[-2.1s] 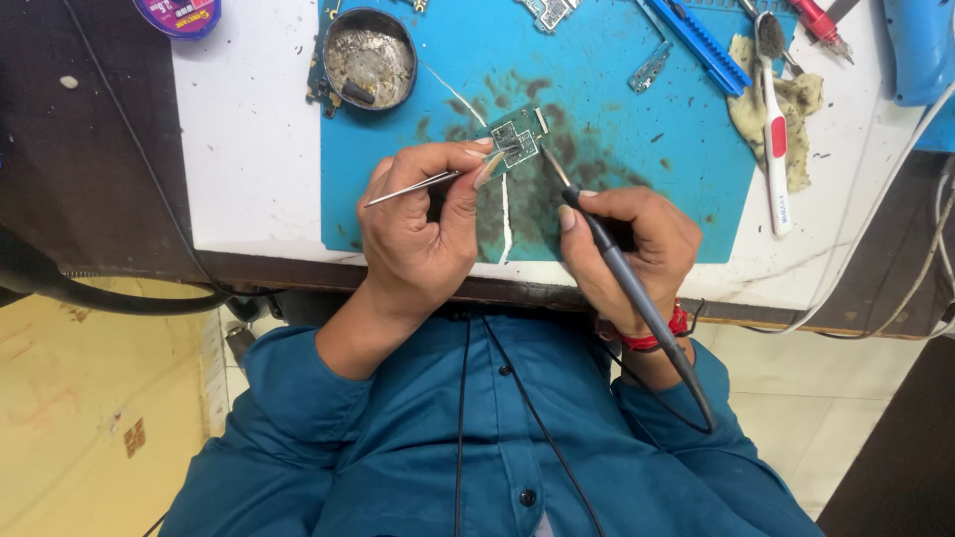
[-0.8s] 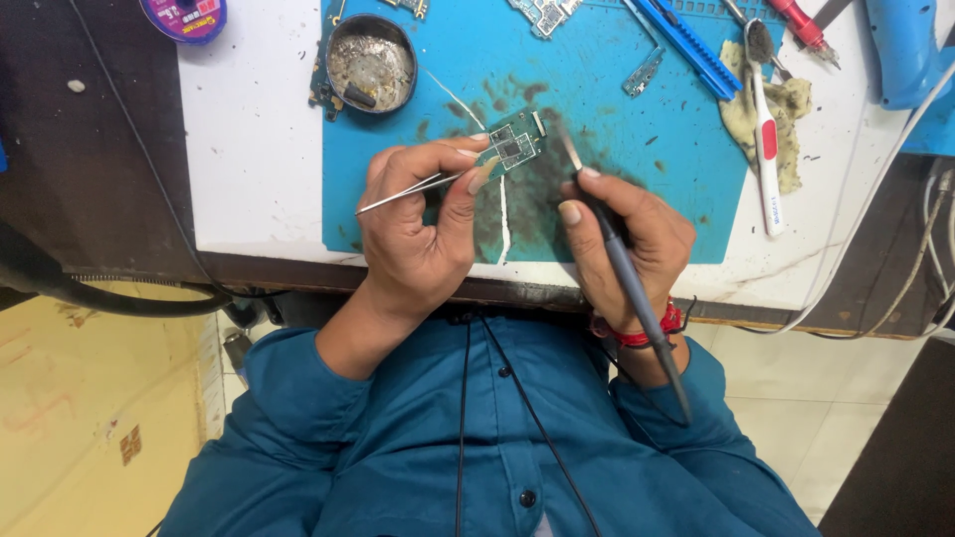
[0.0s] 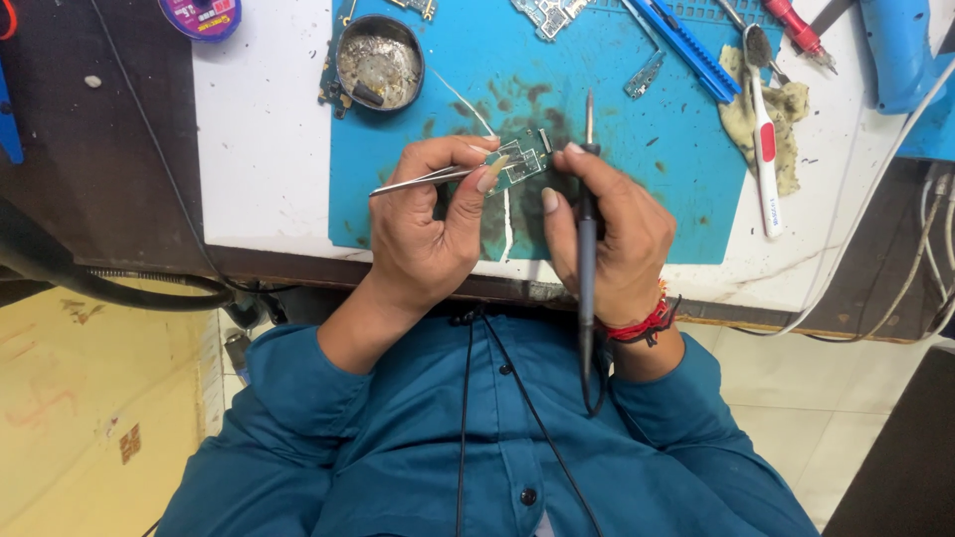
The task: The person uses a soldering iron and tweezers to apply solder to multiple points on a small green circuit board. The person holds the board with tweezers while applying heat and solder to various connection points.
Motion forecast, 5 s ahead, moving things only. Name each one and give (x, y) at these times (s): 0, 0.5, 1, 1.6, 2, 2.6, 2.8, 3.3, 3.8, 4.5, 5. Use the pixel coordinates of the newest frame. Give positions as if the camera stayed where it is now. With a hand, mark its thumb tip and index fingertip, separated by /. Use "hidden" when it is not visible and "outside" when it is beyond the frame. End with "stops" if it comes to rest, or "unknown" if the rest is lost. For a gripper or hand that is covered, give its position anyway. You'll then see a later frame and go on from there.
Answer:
grey soldering iron: (586, 246) (616, 252) (614, 256) (614, 259) (608, 259) (607, 260) (609, 258) (602, 259) stops
metal tweezers: (440, 176) (430, 178) (442, 197) (444, 198) (446, 200) (445, 201) (445, 200) (445, 202) (443, 199) (441, 201) (436, 204)
left hand: (487, 169)/(474, 151) (485, 169)/(467, 155) (492, 181)/(478, 175) (490, 182)/(477, 176) (492, 183)/(478, 178) (491, 183)/(478, 181) (492, 182)/(479, 180) (490, 184)/(479, 180) (487, 183)/(475, 179) stops
right hand: (553, 189)/(573, 153) (574, 198)/(592, 174) (567, 206)/(581, 189) (560, 206)/(582, 201) (556, 207)/(574, 202) (558, 206)/(577, 201) (562, 205)/(579, 199) (552, 209)/(568, 197) (549, 206)/(563, 190) (546, 203)/(562, 185) (550, 209)/(569, 193)

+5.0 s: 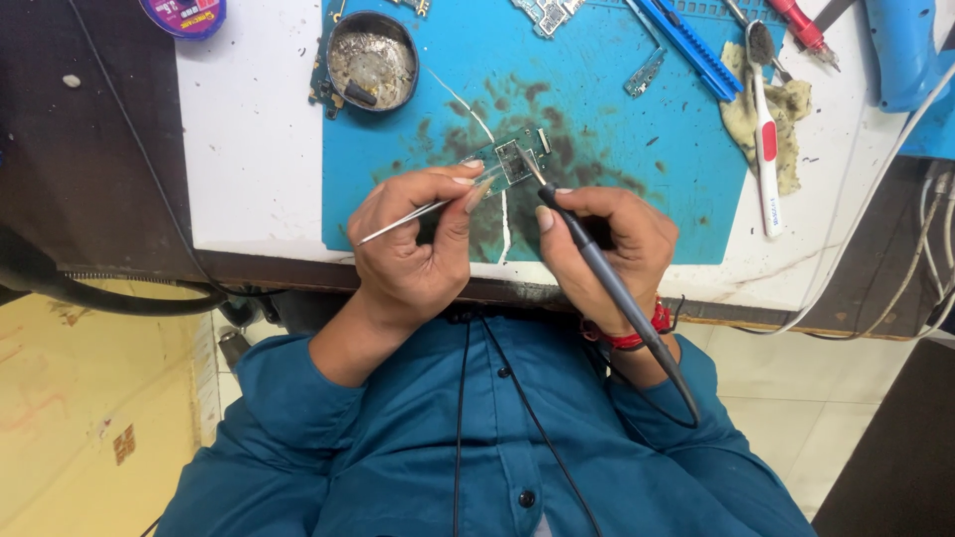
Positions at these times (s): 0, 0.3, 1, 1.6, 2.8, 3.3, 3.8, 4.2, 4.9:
metal tweezers: (425, 210) (423, 204) (420, 204) stops
small green circuit board: (503, 164) (502, 163) (502, 163) (502, 164) (502, 165) (501, 165) (501, 164) (501, 165) (488, 141)
right hand: (544, 211)/(564, 195) (530, 213)/(544, 197) (534, 209)/(549, 195) (547, 201)/(564, 188) (536, 221)/(552, 213) (540, 221)/(555, 217) (543, 224)/(558, 219) (546, 227)/(560, 222) (552, 212)/(567, 203)

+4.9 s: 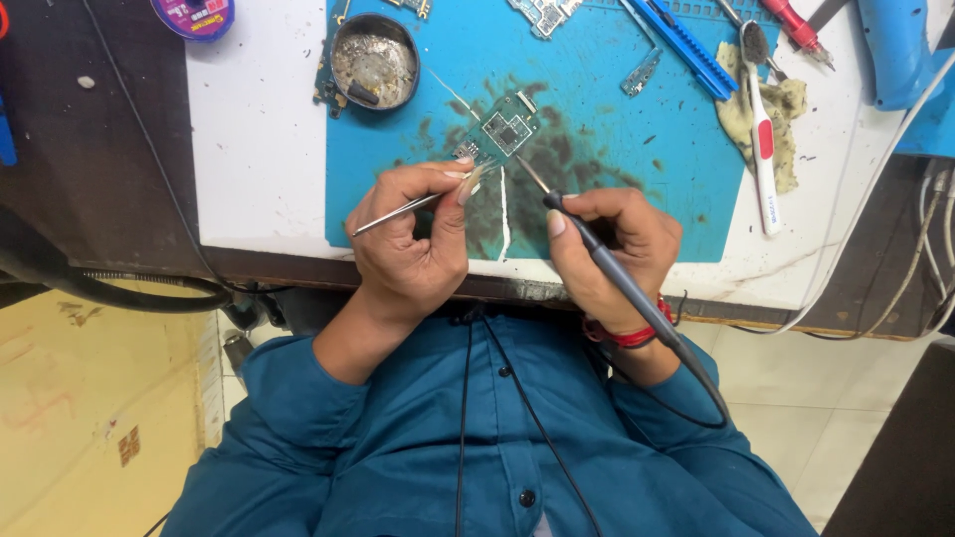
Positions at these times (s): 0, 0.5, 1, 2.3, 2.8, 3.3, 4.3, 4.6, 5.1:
grey soldering iron: (612, 267) (609, 270) (608, 268) (613, 261) (617, 257) (619, 262) (573, 287) stops
metal tweezers: (421, 201) (428, 205) (429, 205) (429, 205) (428, 205) (415, 196) (396, 220) stops
left hand: (467, 182)/(448, 176) (470, 183)/(456, 182) (473, 184)/(457, 181) (473, 186)/(459, 180) (473, 186)/(459, 180) (460, 180)/(445, 169) (437, 201)/(423, 192) stops
right hand: (556, 212)/(571, 204) (550, 221)/(568, 208) (548, 222)/(566, 207) (557, 209)/(576, 197) (563, 201)/(585, 188) (567, 208)/(587, 191) (516, 243)/(533, 231) stops

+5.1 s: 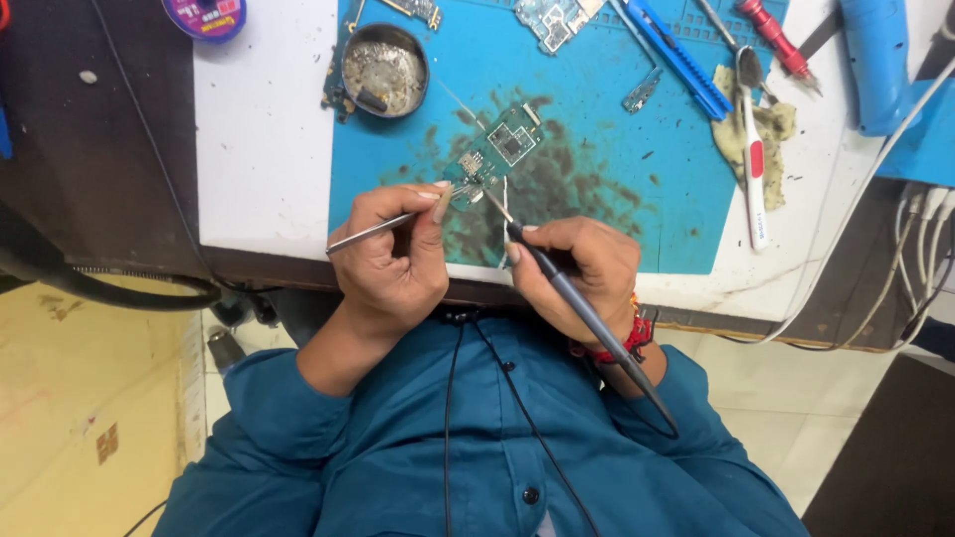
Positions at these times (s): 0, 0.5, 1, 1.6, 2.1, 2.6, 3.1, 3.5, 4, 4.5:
right hand: (516, 247)/(534, 235) (518, 238)/(535, 225) (517, 242)/(532, 228) (517, 244)/(536, 229) (519, 243)/(538, 228) (522, 236)/(543, 224) stops

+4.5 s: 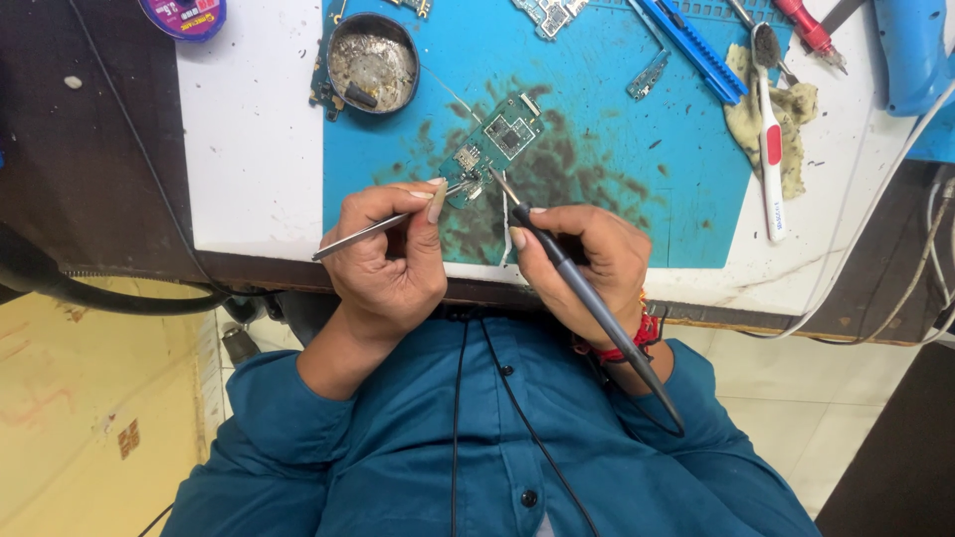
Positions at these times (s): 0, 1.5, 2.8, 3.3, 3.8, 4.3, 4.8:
grey soldering iron: (573, 279) (580, 268) (579, 267) (580, 269) (583, 273) (642, 274) (637, 285)
right hand: (522, 229)/(538, 215) (523, 217)/(542, 206) (521, 217)/(540, 205) (521, 219)/(540, 207) (524, 221)/(543, 213) (585, 210)/(599, 203) (577, 230)/(592, 213)

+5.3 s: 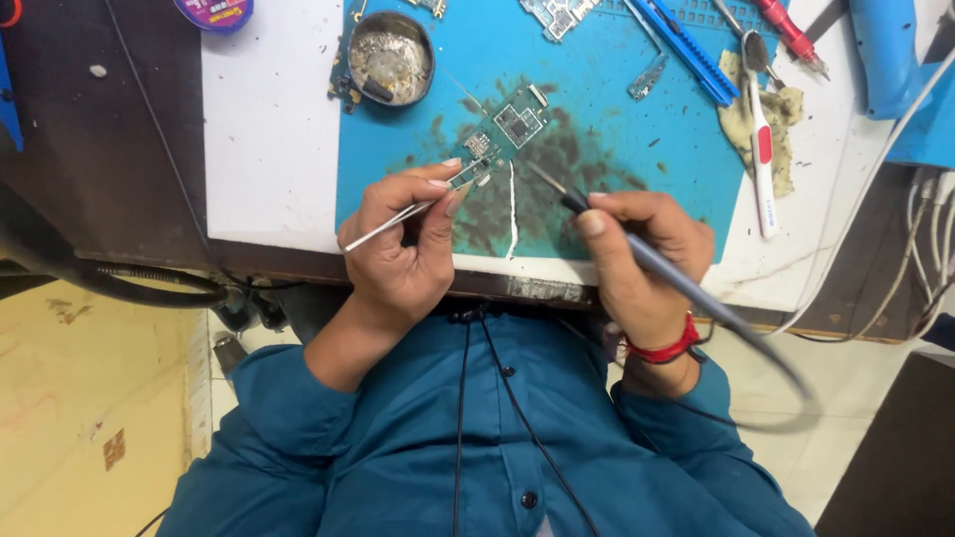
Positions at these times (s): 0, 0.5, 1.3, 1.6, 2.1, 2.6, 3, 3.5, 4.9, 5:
grey soldering iron: (652, 260) (604, 252) (600, 250) (597, 250) (570, 243) (570, 230) (543, 210) (563, 207) stops
metal tweezers: (413, 210) (416, 205) (419, 206) (419, 206) (393, 186) (330, 186) (277, 154) (312, 103) (289, 115) (311, 126)
left hand: (454, 193)/(434, 185) (452, 187)/(436, 179) (459, 187)/(438, 180) (457, 188)/(440, 180) (427, 182)/(417, 164) (350, 171)/(337, 165) (309, 133)/(287, 121) (356, 72)/(344, 75) (341, 90)/(320, 89) (364, 107)/(342, 101)
right hand: (592, 211)/(599, 202) (542, 199)/(566, 198) (538, 198)/(563, 197) (539, 198)/(562, 195) (532, 192)/(537, 165) (517, 182)/(550, 139) (498, 183)/(539, 117) (522, 179)/(553, 121) (509, 188)/(551, 128) (515, 186)/(546, 126)

